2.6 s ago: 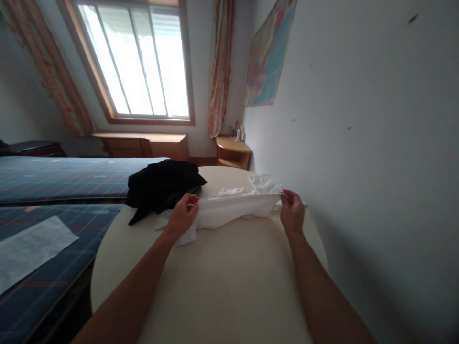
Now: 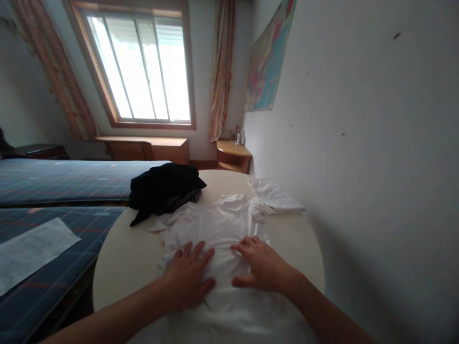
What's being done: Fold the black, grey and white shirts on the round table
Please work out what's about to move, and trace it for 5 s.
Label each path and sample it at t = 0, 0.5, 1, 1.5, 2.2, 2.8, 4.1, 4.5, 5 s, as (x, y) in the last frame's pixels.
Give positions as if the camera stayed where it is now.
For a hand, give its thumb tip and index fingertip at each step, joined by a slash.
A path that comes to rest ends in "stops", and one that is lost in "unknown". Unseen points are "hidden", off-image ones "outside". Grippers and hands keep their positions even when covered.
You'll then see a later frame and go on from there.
white T-shirt: (221, 260) (221, 267) (217, 269) (210, 270) stops
left hand: (213, 277)/(214, 249) (209, 229)/(206, 217) (207, 247)/(208, 229) unknown
right hand: (233, 282)/(231, 249) (227, 241)/(229, 223) (223, 274)/(225, 242) (207, 270)/(201, 243) (253, 221)/(254, 220) (262, 212)/(263, 205) (235, 241)/(235, 234) (235, 237)/(234, 234) (233, 235)/(230, 234)

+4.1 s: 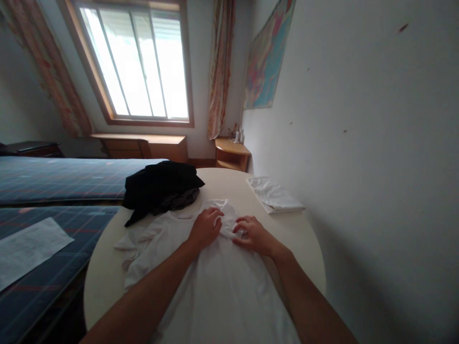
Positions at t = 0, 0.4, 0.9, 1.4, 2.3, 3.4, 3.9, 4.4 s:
white T-shirt: (212, 271) (212, 270) (211, 271) (211, 270) (214, 268) (215, 261) (213, 263) (218, 261)
left hand: (218, 219)/(224, 216) (221, 216)/(221, 208) (217, 220)/(222, 211) (218, 224)/(223, 214) (197, 212)/(198, 213) (200, 211)/(200, 205) (185, 206)/(186, 207) (203, 211)/(200, 207)
right hand: (234, 241)/(234, 234) (234, 237)/(233, 234) (232, 235)/(228, 234) (229, 235)/(226, 227) (237, 236)/(239, 221) (229, 209)/(232, 203) stops

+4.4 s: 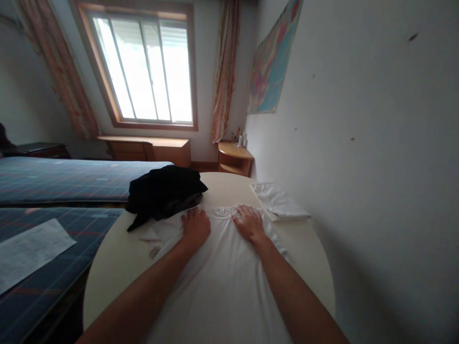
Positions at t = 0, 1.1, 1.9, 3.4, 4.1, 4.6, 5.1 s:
white T-shirt: (220, 270) (223, 274) (220, 275) (219, 274) (218, 275) (218, 274) (232, 277)
left hand: (205, 217)/(202, 213) (221, 226)/(221, 213) (229, 231)/(237, 223) (236, 224)/(242, 214) (230, 218)/(235, 220) (228, 222)/(233, 216) (242, 225)/(243, 215)
right hand: (233, 216)/(236, 208) (235, 214)/(236, 210) (232, 253)/(231, 233) (246, 244)/(241, 226) (235, 254)/(230, 244) (233, 250)/(231, 230) (250, 251)/(250, 230)

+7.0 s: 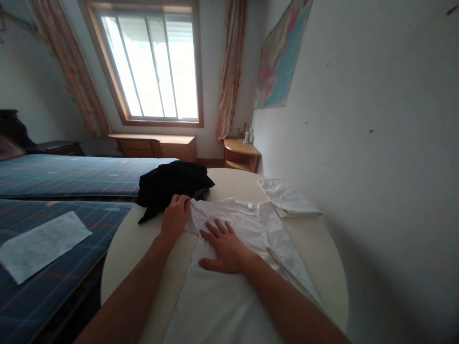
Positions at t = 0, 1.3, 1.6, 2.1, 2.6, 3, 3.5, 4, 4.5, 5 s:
left hand: (187, 202)/(190, 201) (205, 218)/(208, 217) (205, 223)/(206, 223) (198, 233)/(203, 229) (205, 231)/(203, 229) (206, 232)/(204, 230) (206, 223)/(204, 221) (206, 223)/(205, 224) (209, 227)/(206, 223) (205, 229)/(201, 230)
right hand: (199, 268)/(199, 232) (237, 220)/(230, 211) (219, 231)/(222, 229) (216, 233)/(211, 227) (220, 212)/(221, 210) (211, 205)/(216, 206) (215, 201)/(217, 196) (228, 212)/(225, 203) (231, 216)/(229, 211) (207, 246)/(209, 238)

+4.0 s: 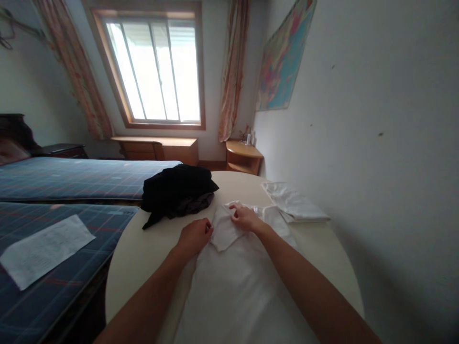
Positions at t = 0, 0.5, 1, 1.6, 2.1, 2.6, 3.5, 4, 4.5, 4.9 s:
left hand: (211, 229)/(210, 229) (214, 233)/(210, 229) (210, 235)/(206, 236) (210, 227)/(207, 225) (210, 232)/(216, 224) (213, 230)/(217, 221) (230, 240)/(231, 236) (235, 246)/(238, 243) (239, 254)/(245, 249) (239, 256)/(246, 253)
right hand: (233, 217)/(230, 208) (237, 222)/(234, 216) (213, 253)/(215, 244) (232, 221)/(233, 214) (238, 223)/(245, 210) (231, 214)/(233, 207) (227, 210)/(232, 208) (237, 203)/(236, 203) (237, 203)/(241, 209) (240, 196)/(241, 198)

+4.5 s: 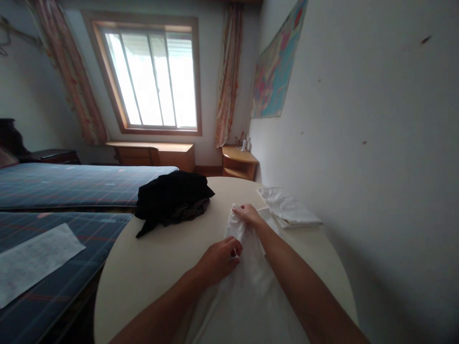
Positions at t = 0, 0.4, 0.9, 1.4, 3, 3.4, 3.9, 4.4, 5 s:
white T-shirt: (245, 274) (245, 273) (246, 273) (245, 273) (254, 280) (248, 270) (241, 258) (244, 261) (247, 263)
left hand: (235, 261)/(240, 255) (235, 263)/(242, 260) (235, 263)/(242, 262) (235, 260)/(241, 261) (247, 278)/(254, 253) (232, 249)/(234, 238) (223, 249)/(220, 239) (218, 259)/(217, 254) (239, 273)/(241, 251)
right hand: (233, 209)/(237, 214) (236, 202)/(236, 203) (234, 204)/(234, 202) (236, 204)/(237, 199) unknown

